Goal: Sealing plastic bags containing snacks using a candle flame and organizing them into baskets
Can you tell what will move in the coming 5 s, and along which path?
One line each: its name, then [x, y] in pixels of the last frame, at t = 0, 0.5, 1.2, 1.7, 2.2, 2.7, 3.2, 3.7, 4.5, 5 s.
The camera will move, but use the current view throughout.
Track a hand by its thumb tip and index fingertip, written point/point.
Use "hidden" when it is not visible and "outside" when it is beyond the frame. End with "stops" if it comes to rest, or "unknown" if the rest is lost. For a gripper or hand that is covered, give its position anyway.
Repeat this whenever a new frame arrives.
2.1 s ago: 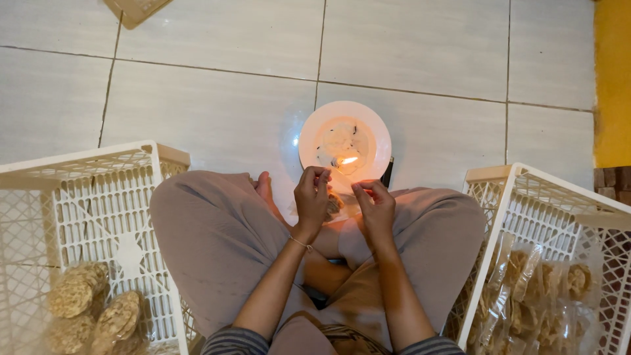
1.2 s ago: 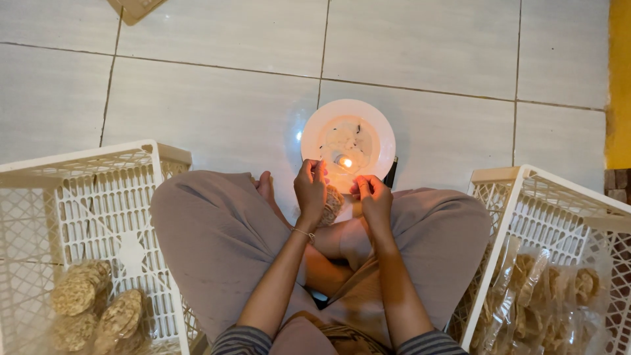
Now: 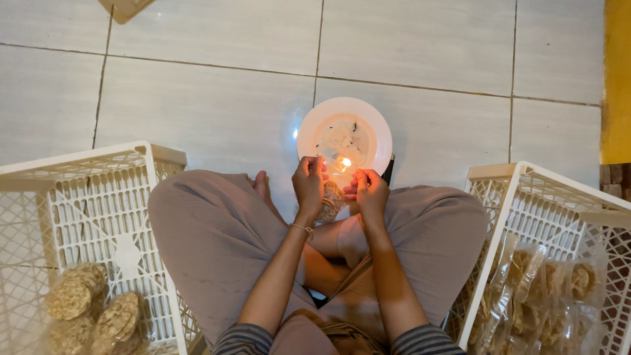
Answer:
clear plastic bag of round crackers: [332, 198] [334, 199] [335, 200] [333, 198] [334, 198] [336, 200] [339, 201] [337, 202] [344, 258] [343, 302]
left hand: [320, 158]/[322, 164] [324, 159]/[326, 164] [325, 159]/[329, 166] [320, 157]/[325, 164] [323, 157]/[327, 163] [328, 158]/[331, 165] [329, 163]/[332, 168] [328, 168]/[330, 173] [328, 223]/[334, 233] [320, 266]/[328, 275]
right hand: [358, 170]/[352, 176] [362, 173]/[355, 178] [364, 176]/[357, 182] [360, 173]/[352, 178] [361, 174]/[354, 179] [365, 177]/[356, 184] [368, 179]/[358, 182] [354, 181]/[354, 182] [364, 243]/[363, 249] [366, 276]/[363, 285]

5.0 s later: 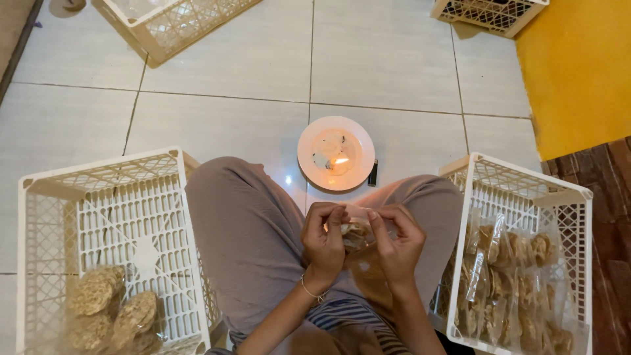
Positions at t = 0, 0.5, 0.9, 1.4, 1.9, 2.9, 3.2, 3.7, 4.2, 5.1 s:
clear plastic bag of round crackers: [355, 232] [347, 239] [354, 236] [352, 227] [346, 224] [317, 220] [279, 228] [253, 243] [273, 231] [328, 205]
left hand: [336, 205]/[342, 212] [322, 218]/[330, 219] [333, 215]/[340, 218] [334, 208]/[342, 216] [329, 204]/[336, 211] [304, 209]/[311, 215] [262, 218]/[269, 219] [233, 233]/[243, 232] [250, 216]/[258, 216] [313, 168]/[319, 172]
right hand: [370, 209]/[369, 217] [378, 228]/[374, 219] [377, 221]/[376, 224] [371, 212]/[372, 217] [359, 212]/[359, 196] [323, 208]/[318, 201] [281, 216]/[276, 207] [256, 225]/[252, 223] [276, 209]/[272, 185] [346, 176]/[344, 180]

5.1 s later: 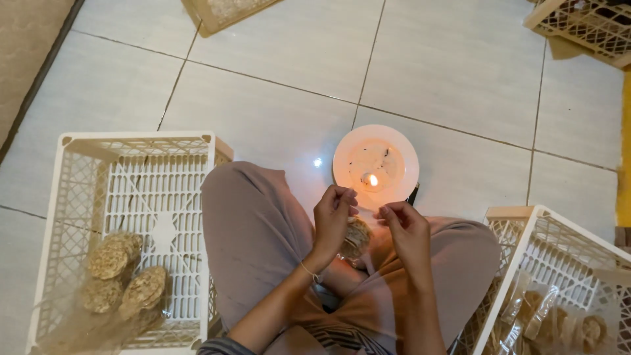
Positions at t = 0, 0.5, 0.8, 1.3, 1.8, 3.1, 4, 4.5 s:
clear plastic bag of round crackers: [356, 235] [357, 222] [357, 216] [359, 218] [360, 217] [364, 219] [375, 220] [389, 237]
left hand: [349, 190]/[354, 196] [361, 181]/[362, 187] [360, 177]/[359, 182] [365, 178]/[362, 183] [364, 176]/[364, 182] [372, 180]/[372, 186] [375, 189]/[378, 196] [388, 206]/[391, 212]
right hand: [384, 207]/[380, 210] [385, 196]/[379, 201] [383, 192]/[378, 196] [389, 191]/[383, 194] [390, 191]/[385, 194] [392, 197]/[389, 200] [388, 201]/[393, 194] [401, 211]/[402, 208]

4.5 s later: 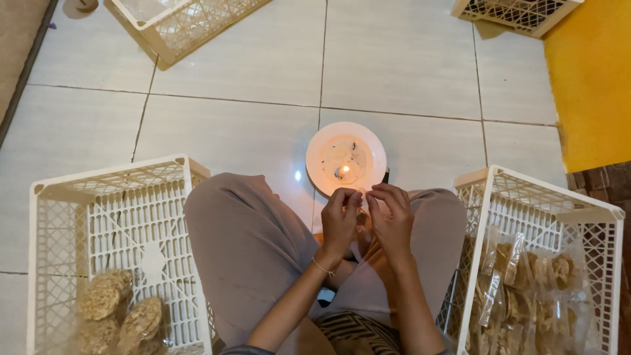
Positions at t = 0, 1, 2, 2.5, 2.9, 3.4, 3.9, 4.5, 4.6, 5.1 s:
clear plastic bag of round crackers: [362, 221] [346, 219] [340, 212] [342, 211] [341, 210] [342, 213] [344, 215] [341, 215] stops
left hand: [356, 193]/[359, 198] [340, 186]/[342, 192] [334, 173]/[337, 179] [336, 172]/[339, 178] [337, 171]/[340, 177] [339, 173]/[341, 179] [341, 179]/[343, 183] [336, 176]/[339, 181] stops
right hand: [367, 195]/[368, 192] [358, 195]/[359, 196] [353, 182]/[351, 186] [355, 180]/[352, 185] [358, 182]/[354, 186] [358, 183]/[355, 188] [362, 188]/[358, 193] [359, 185]/[355, 190] [358, 187]/[355, 190] [357, 181]/[356, 185]

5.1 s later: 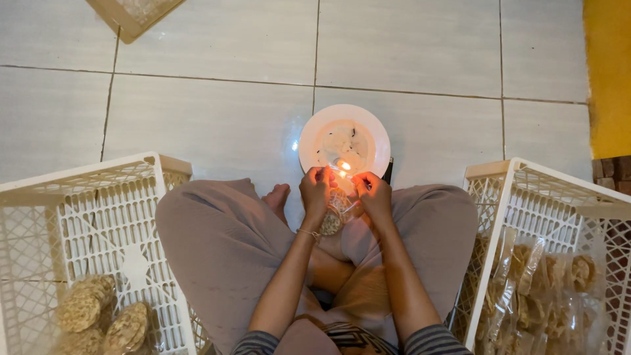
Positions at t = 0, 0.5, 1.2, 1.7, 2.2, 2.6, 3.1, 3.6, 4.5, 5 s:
clear plastic bag of round crackers: [335, 212] [336, 212] [340, 214] [341, 215] [348, 217] [346, 217] [347, 218] [349, 219] [348, 229] [379, 235]
left hand: [328, 167]/[332, 173] [331, 168]/[335, 172] [337, 173]/[339, 177] [338, 174]/[340, 177] [337, 184]/[340, 189] [342, 187]/[343, 192] [345, 192]/[346, 194] [347, 194]/[347, 197] [338, 187]/[344, 190] [381, 226]/[378, 219]
right hand: [353, 179]/[352, 183] [356, 180]/[353, 186] [366, 189]/[360, 194] [365, 187]/[360, 192] [376, 181]/[374, 189] [345, 193]/[352, 186] [346, 191]/[350, 186] [352, 190]/[351, 190] [348, 221]/[356, 201] [407, 220]/[412, 204]

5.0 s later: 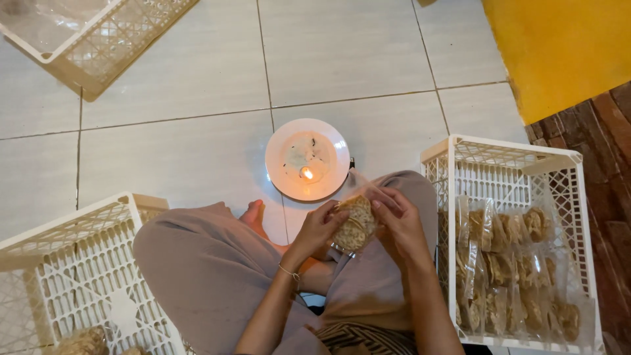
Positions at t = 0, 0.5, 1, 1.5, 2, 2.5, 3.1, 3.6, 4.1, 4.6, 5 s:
clear plastic bag of round crackers: [353, 222] [375, 241] [562, 213] [622, 185] [564, 204] [592, 214] [583, 212] [586, 240] stops
left hand: [354, 214]/[351, 211] [366, 239]/[366, 213] [361, 229]/[364, 220] [356, 226]/[359, 218] [355, 222]/[356, 217] [355, 220]/[356, 217] stops
right hand: [372, 202]/[375, 188] [381, 245]/[382, 219] [559, 227]/[581, 210] [604, 198]/[624, 183] [535, 203]/[552, 208] [578, 224]/[592, 220] [572, 198]/[584, 189] [515, 207]/[513, 205] [494, 212]/[498, 216] [499, 204]/[508, 215] [487, 188]/[487, 193]

